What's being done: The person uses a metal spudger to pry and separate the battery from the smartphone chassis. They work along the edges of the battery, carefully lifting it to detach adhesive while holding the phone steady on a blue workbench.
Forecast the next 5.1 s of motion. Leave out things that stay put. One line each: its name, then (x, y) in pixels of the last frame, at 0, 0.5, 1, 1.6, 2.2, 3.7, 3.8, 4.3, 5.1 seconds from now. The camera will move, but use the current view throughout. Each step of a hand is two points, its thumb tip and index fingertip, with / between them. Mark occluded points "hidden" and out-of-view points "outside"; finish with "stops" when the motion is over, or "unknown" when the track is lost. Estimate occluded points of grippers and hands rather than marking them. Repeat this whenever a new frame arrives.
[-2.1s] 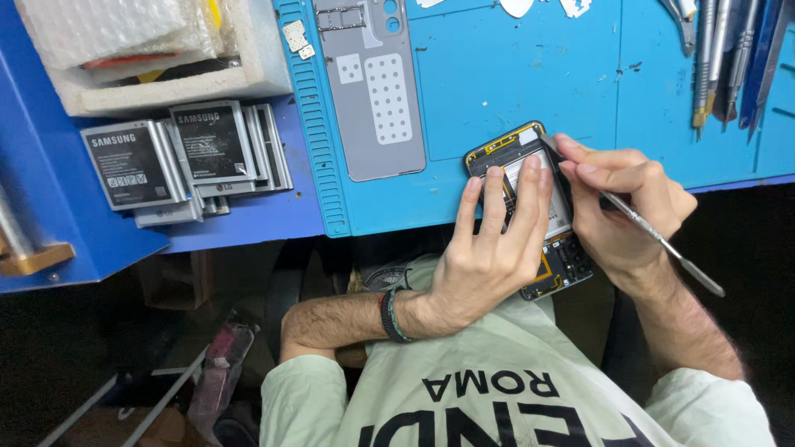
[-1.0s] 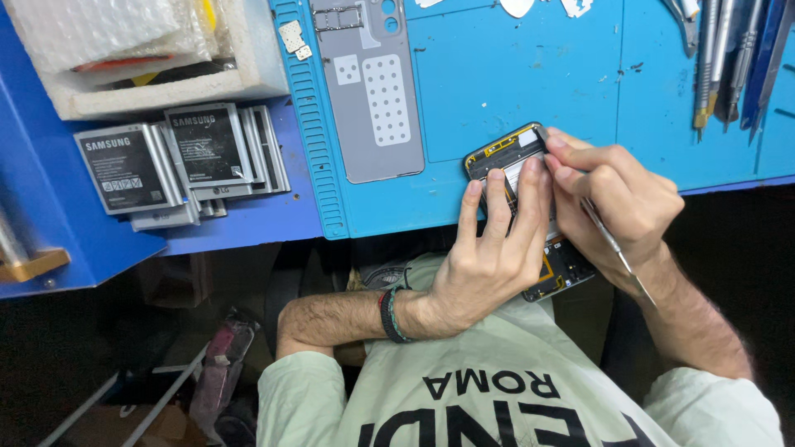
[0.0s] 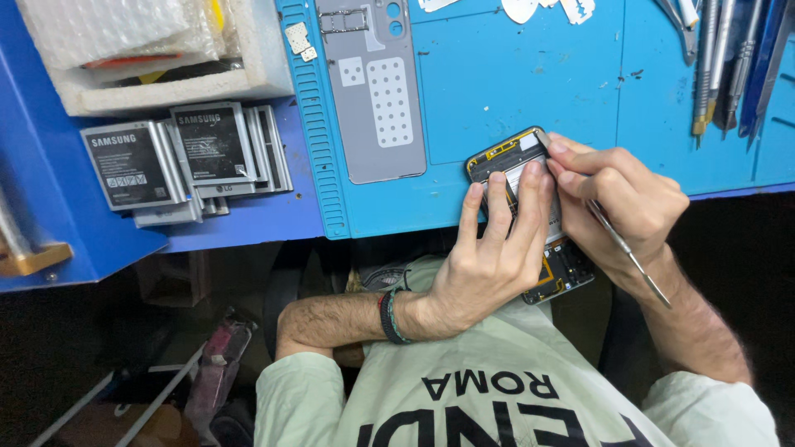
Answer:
metal spudger: (604, 220) (603, 221) (599, 220) (602, 224) (603, 230) (605, 216) (623, 216) (603, 227) (618, 214)
right hand: (549, 164)/(566, 188) (554, 167)/(569, 193) (549, 164)/(568, 192) (554, 167)/(571, 198) (556, 170)/(571, 203) (546, 156)/(563, 182) (554, 152)/(569, 175) (550, 166)/(571, 193) (549, 163)/(572, 184)

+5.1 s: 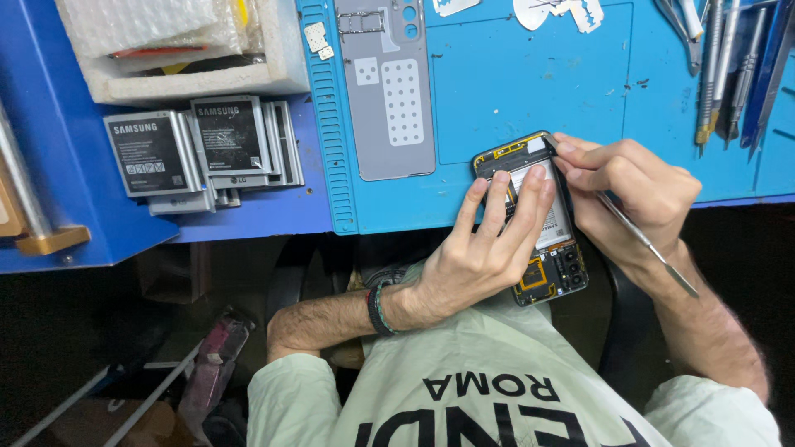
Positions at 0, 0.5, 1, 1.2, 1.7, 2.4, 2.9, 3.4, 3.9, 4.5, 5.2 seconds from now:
opened smartphone with exposed battery: (530, 217) (503, 221) stops
metal spudger: (621, 217) (662, 218) (620, 227) (633, 219) (621, 221) (631, 226) (659, 229) (632, 223) (630, 226) (595, 246) (682, 196)
left hand: (532, 220)/(550, 182) (504, 212)/(532, 192) (510, 211)/(531, 196) (508, 208)/(532, 195) (510, 211)/(532, 194) (512, 211)/(531, 194) (511, 207)/(530, 192) (510, 212)/(532, 195) (511, 212)/(532, 195) (512, 222)/(534, 194) (506, 219)/(532, 202)
right hand: (554, 166)/(576, 187) (575, 162)/(595, 181) (559, 164)/(576, 203) (560, 167)/(577, 194) (564, 159)/(577, 192) (563, 172)/(582, 200) (577, 163)/(600, 203) (562, 168)/(574, 190) (561, 165)/(575, 192) (560, 175)/(569, 203) (567, 146)/(584, 167)

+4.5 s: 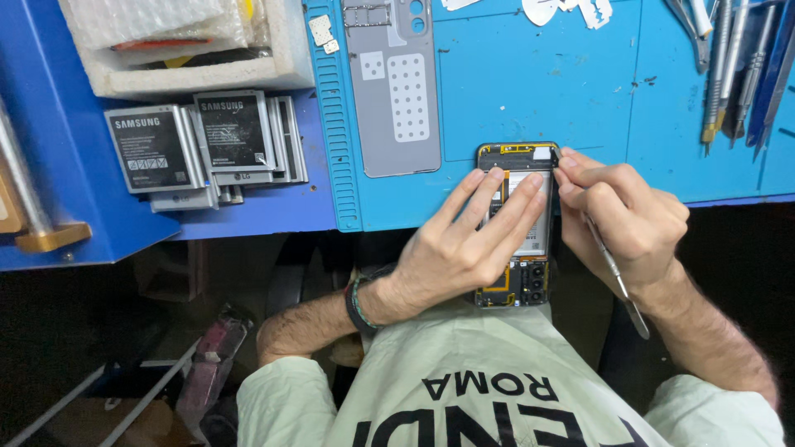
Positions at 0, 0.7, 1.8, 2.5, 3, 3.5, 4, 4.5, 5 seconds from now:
metal spudger: (601, 245) (690, 195) (577, 185) (660, 168) (753, 156) (696, 213) (680, 209) (668, 213) (658, 231)
left hand: (519, 220)/(541, 192) (512, 217)/(539, 200) (513, 215)/(536, 205) (516, 212)/(539, 200) (515, 208)/(539, 201) (512, 202)/(542, 198) (520, 214)/(541, 198) (527, 221)/(545, 200) (527, 220)/(544, 200)
right hand: (567, 173)/(575, 202) (575, 144)/(591, 165) (557, 133)/(561, 144) (621, 123)/(624, 142) (767, 157)/(675, 155) (588, 166)/(624, 179) (594, 167)/(621, 179) (583, 174)/(616, 191) (577, 179)/(608, 199)

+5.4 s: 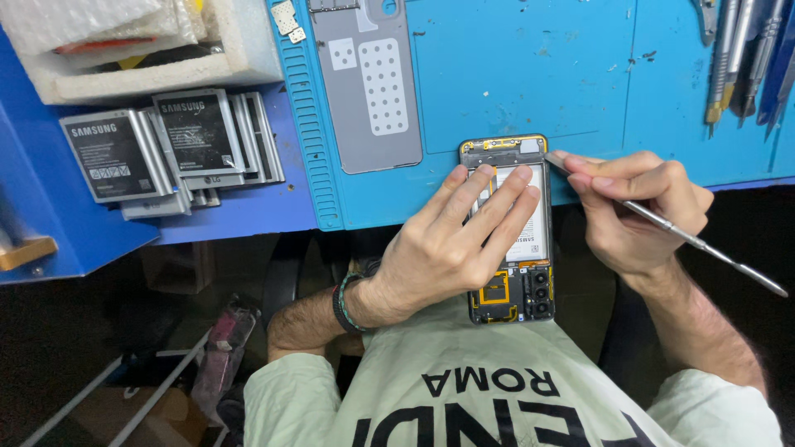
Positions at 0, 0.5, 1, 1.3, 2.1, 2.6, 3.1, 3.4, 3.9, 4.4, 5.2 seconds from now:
opened smartphone with exposed battery: (508, 228) (510, 229) (508, 230) (497, 207) (509, 204) (509, 203) (508, 204) (510, 203) (541, 202) stops
metal spudger: (663, 223) (655, 220) (654, 222) (691, 215) (640, 199) (734, 183) (596, 118) (644, 110) (766, 182) (653, 236) (635, 239)
left hand: (513, 214)/(533, 191) (514, 218)/(533, 194) (512, 217)/(533, 192) (507, 196)/(524, 171) (509, 192)/(534, 167) (508, 191)/(536, 166) (513, 190)/(535, 170) (512, 191)/(536, 168) (543, 204)/(552, 161) stops
right hand: (572, 171)/(608, 193) (570, 168)/(604, 192) (568, 169)/(601, 193) (598, 156)/(632, 181) (567, 137)/(593, 167) (646, 144)/(660, 160) (542, 114)/(547, 116) (622, 94)/(641, 108) (742, 174)/(747, 170) (581, 174)/(605, 187) (574, 175)/(592, 197)

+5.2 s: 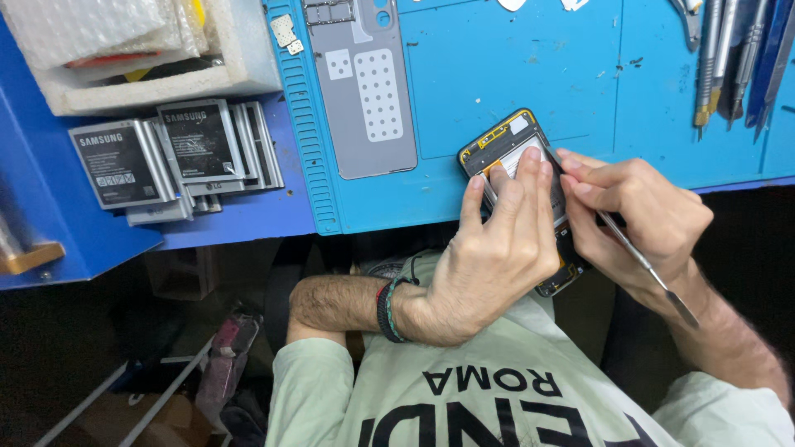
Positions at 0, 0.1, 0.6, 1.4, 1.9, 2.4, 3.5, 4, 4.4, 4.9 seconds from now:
metal spudger: (624, 238) (615, 222) (617, 233) (614, 227) (625, 236) (635, 254) (616, 259) (614, 236) (617, 241) (605, 231)
left hand: (535, 205)/(545, 162) (535, 206)/(541, 157) (538, 213)/(543, 185) (535, 224)/(545, 186) stops
right hand: (564, 176)/(581, 198) (554, 166)/(575, 182) (560, 179)/(577, 198) (552, 173)/(573, 194) (562, 173)/(581, 199) (568, 188)/(588, 217) (564, 192)/(577, 216) (555, 174)/(570, 195) (558, 176)/(577, 203) (555, 171)/(572, 199)

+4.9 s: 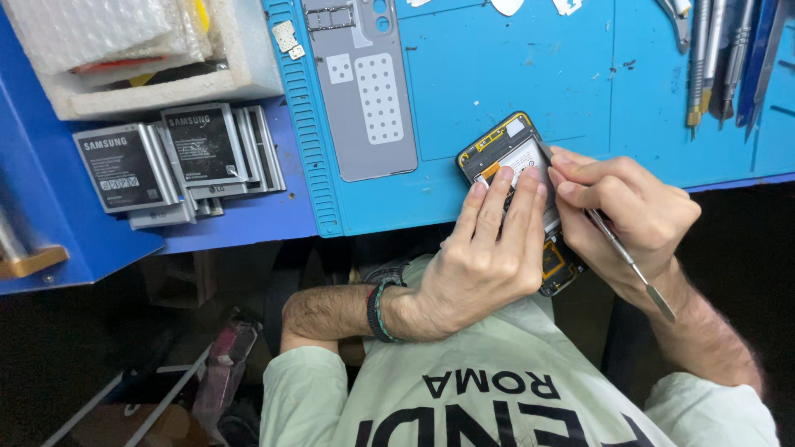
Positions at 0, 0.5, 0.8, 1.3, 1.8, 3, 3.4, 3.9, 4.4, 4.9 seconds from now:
opened smartphone with exposed battery: (532, 204) (532, 202) (531, 201) (532, 202) (533, 203) (533, 202) (531, 203) (530, 202) (494, 227) (493, 226)
metal spudger: (605, 230) (612, 228) (611, 214) (602, 228) (605, 229) (600, 201) (587, 201) (625, 221) (674, 179) (638, 216)
left hand: (538, 221)/(546, 188) (535, 222)/(544, 186) (534, 222)/(542, 188) (536, 223)/(545, 182) (537, 222)/(543, 184) (537, 221)/(544, 186) (533, 225)/(541, 185) (534, 224)/(543, 186) (481, 216)/(505, 213) (497, 219)/(506, 212)
right hand: (554, 172)/(571, 199) (553, 166)/(571, 189) (548, 158)/(561, 174) (547, 172)/(563, 184) (548, 166)/(564, 178) (544, 160)/(559, 176) (541, 148)/(552, 169) (546, 162)/(562, 177) (575, 143)/(616, 147) (561, 175)/(594, 187)

